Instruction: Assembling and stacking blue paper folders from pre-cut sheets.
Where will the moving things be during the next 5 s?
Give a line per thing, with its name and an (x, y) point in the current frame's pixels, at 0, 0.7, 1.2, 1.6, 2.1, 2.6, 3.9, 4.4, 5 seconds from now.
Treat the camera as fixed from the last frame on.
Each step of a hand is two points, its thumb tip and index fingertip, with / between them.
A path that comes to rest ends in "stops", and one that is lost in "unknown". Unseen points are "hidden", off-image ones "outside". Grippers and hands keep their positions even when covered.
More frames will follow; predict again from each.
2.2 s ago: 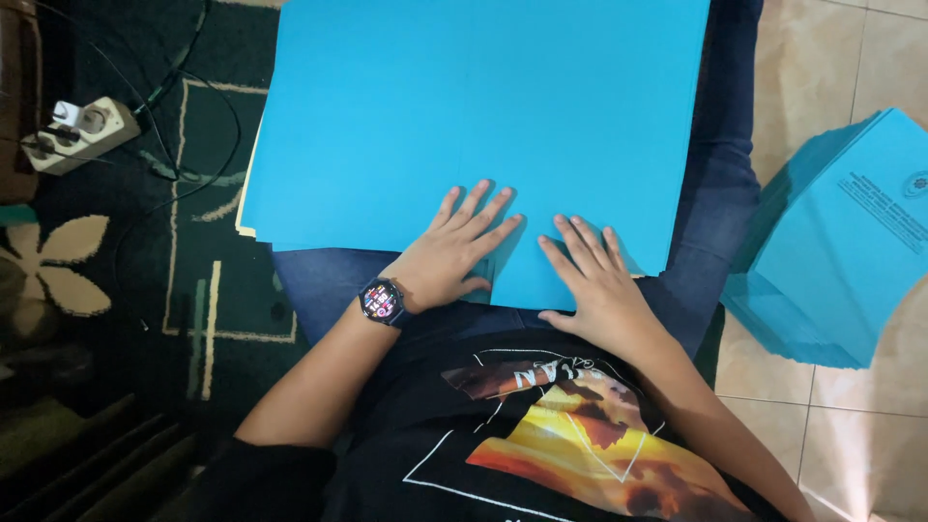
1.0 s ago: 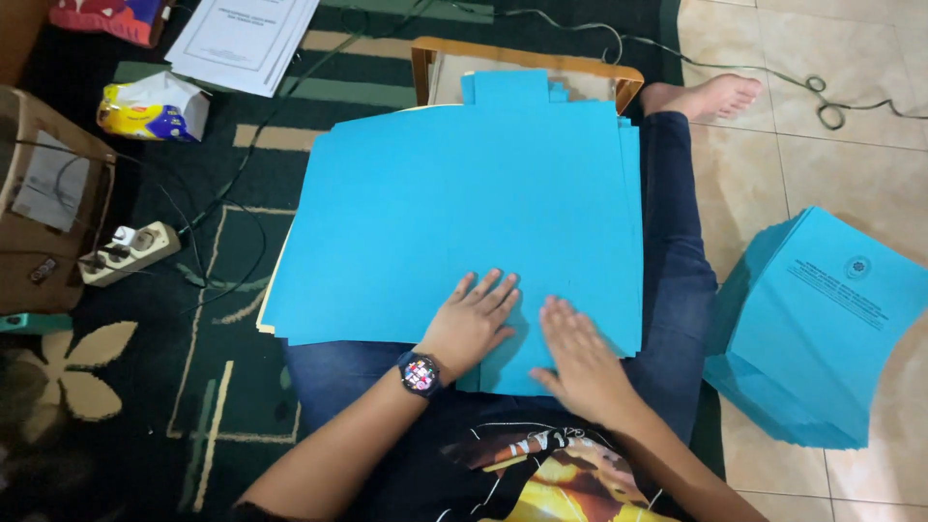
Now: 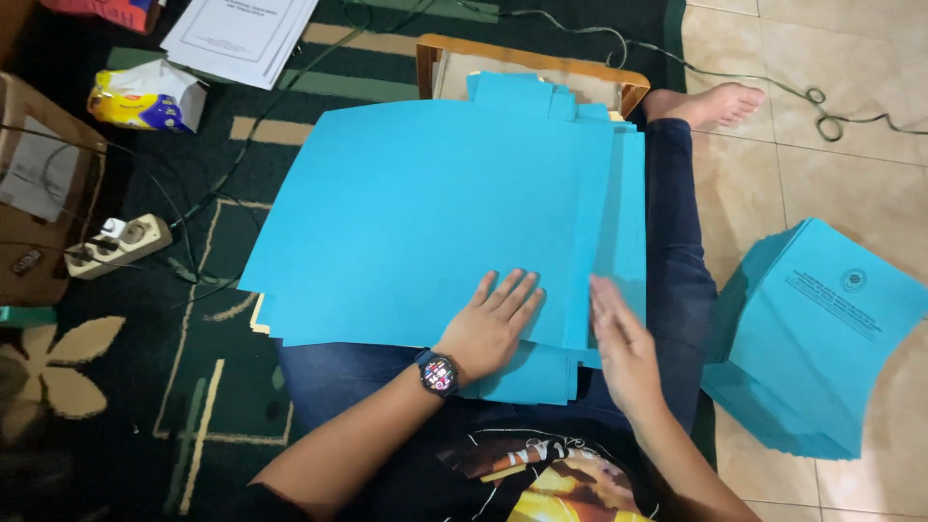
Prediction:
blue paper folder: (442, 225) (415, 223) (413, 221) (579, 320) (489, 223) (485, 241) (525, 253) outside outside
left hand: (513, 330)/(540, 287) (516, 335)/(546, 312) (529, 337)/(543, 305) (443, 354)/(471, 351) (373, 205)/(369, 190) (458, 229)/(432, 185) (486, 331)/(495, 290) (656, 332)/(676, 317) (796, 343)/(795, 294)
right hand: (602, 316)/(607, 279) (562, 235)/(570, 197) (570, 211)/(575, 180) (676, 292)/(690, 253) (612, 213)/(625, 193) (518, 239)/(527, 199) (612, 295)/(628, 249) (772, 357)/(801, 316) outside

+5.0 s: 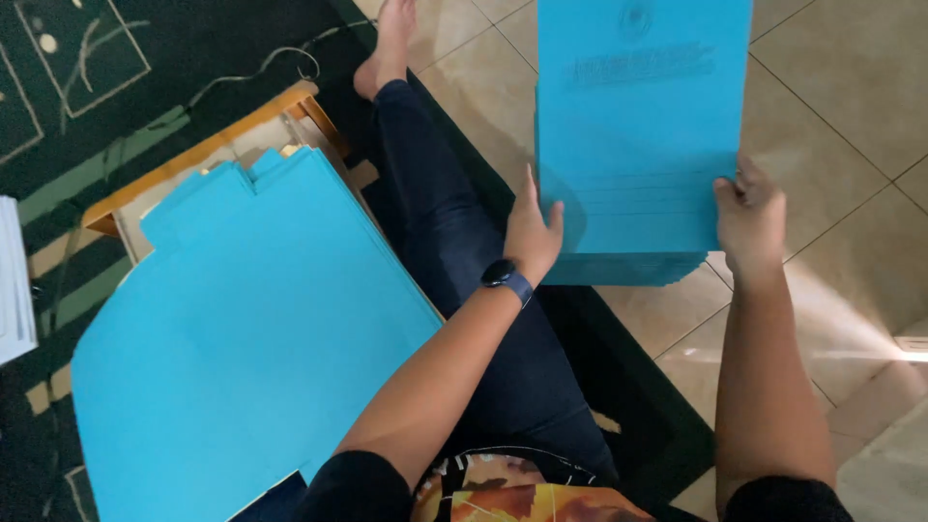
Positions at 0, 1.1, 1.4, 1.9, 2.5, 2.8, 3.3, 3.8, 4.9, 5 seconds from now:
blue paper folder: (641, 116) (612, 152) (598, 155) (579, 167) stops
blue paper folder: (246, 341) (246, 341) (246, 341) (246, 341) (241, 360) (234, 360) (234, 351) (233, 347) (225, 346) (238, 341)
left hand: (558, 208)/(526, 167) (571, 257)/(555, 229) (569, 328)/(567, 304) (295, 479)/(255, 420) (294, 458)/(278, 432) (296, 468)/(265, 435) (315, 440)/(295, 405) (318, 433)/(289, 405) (290, 427)/(278, 408) (295, 419)/(267, 388)
right hand: (723, 188)/(729, 155) (665, 215)/(693, 194) (667, 203)/(695, 183) (414, 343)/(395, 321) (369, 456)/(317, 416) (346, 433)/(336, 420) (323, 437)/(288, 413) (346, 405)/(309, 391) (329, 434)/(292, 394) (348, 403)/(319, 356)

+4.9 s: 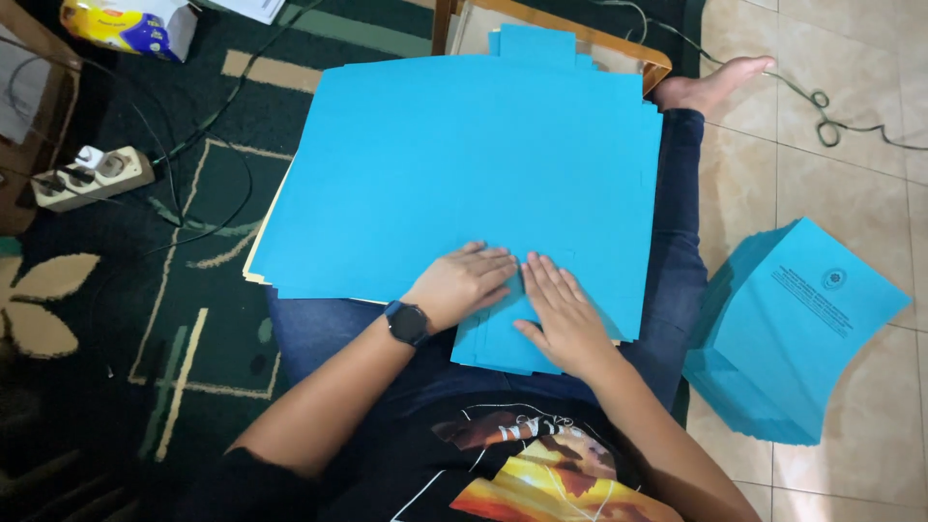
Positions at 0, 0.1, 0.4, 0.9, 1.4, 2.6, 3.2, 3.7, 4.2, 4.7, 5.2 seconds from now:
blue paper folder: (467, 181) (471, 186) (471, 181) (481, 179) (451, 193) (445, 190) (571, 264) (513, 220) stops
left hand: (508, 289)/(514, 267) (506, 286)/(516, 246) (513, 293)/(521, 236) (522, 291)/(542, 273) (499, 332)/(531, 303) (546, 315)/(581, 305) (447, 274)/(456, 251) (443, 203)/(420, 146) (457, 207)/(434, 165) (459, 207)/(432, 161) (458, 205)/(427, 162)
right hand: (515, 319)/(523, 267) (541, 312)/(555, 260) (503, 337)/(521, 275) (711, 312)/(704, 285) (571, 297)/(575, 257) (629, 210)/(623, 191) (660, 272)/(687, 235) (621, 236)/(628, 201) (507, 183)/(519, 138) (481, 203)/(496, 149) (598, 235)/(619, 190)

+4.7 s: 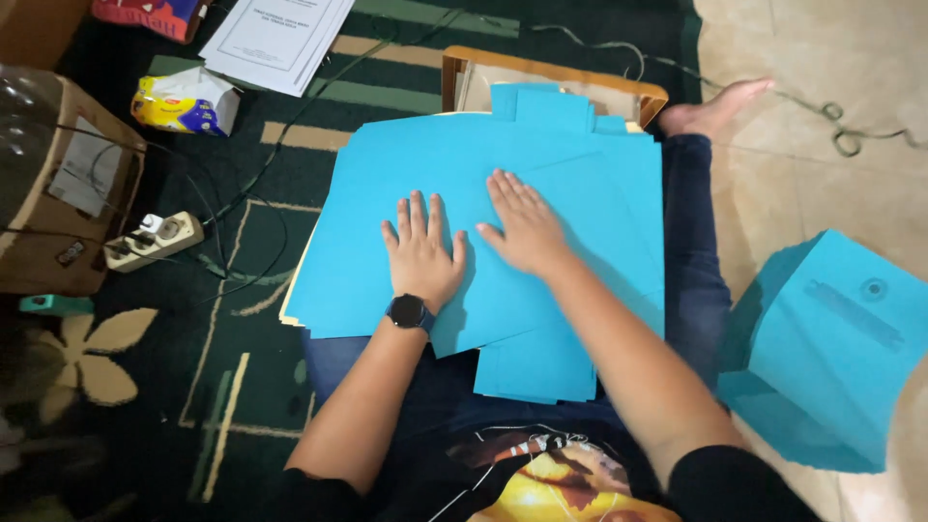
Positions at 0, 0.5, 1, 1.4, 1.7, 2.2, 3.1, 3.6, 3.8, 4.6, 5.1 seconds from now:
blue paper folder: (519, 249) (521, 247) (527, 254) (554, 247) (570, 234) (900, 240) (867, 350) (872, 339) (880, 342) (789, 330) (789, 330)
blue paper folder: (370, 218) (370, 218) (370, 218) (370, 218) (370, 218) (370, 218) (370, 218) (370, 218) (370, 218) (370, 218) (463, 228)
left hand: (460, 233)/(434, 196) (460, 231)/(431, 197) (498, 315)/(518, 281) (467, 344)/(511, 289) (459, 300)/(485, 284) (606, 304)/(622, 311) (732, 391)/(737, 357) (758, 386)/(736, 355) (739, 395)/(744, 375) (454, 345)/(484, 317) (458, 365)/(485, 313)
right hand: (483, 230)/(493, 181) (598, 251)/(612, 207) (629, 276)/(636, 238) (640, 300)/(641, 265) (680, 297)/(670, 268) (693, 334)/(722, 300) (856, 450)/(873, 441) (857, 437)/(881, 430) (883, 438)/outside (575, 403)/(567, 317) (548, 395)/(545, 318)

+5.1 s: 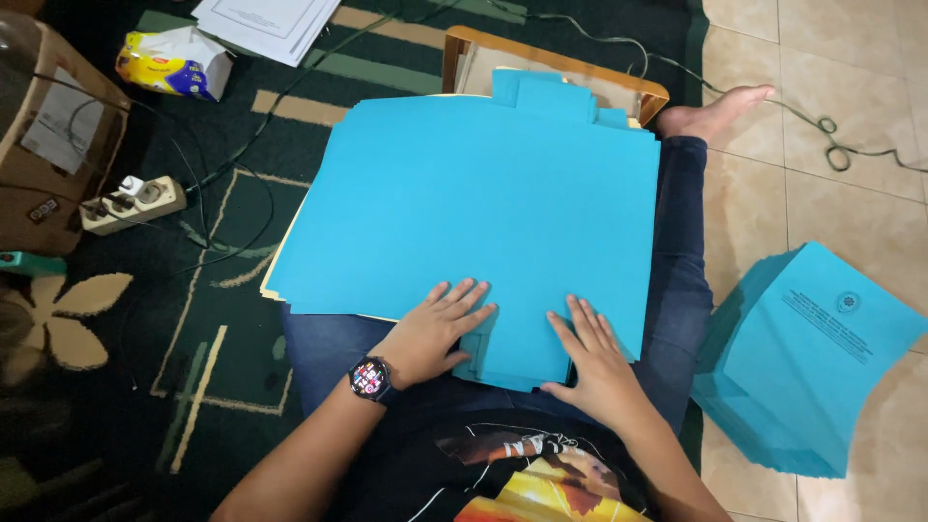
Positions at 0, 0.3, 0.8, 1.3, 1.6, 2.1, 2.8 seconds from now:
left hand: (458, 356)/(492, 304) (462, 348)/(493, 301) (500, 301)/(493, 299) (507, 320)/(512, 282) (503, 315)/(513, 281) (505, 311)/(524, 290) (512, 305)/(526, 283)
right hand: (546, 391)/(550, 314) (555, 367)/(548, 327) (583, 306)/(583, 299) (536, 323)/(545, 281) (511, 344)/(523, 290) (537, 327)/(546, 284) (557, 312)/(544, 296)

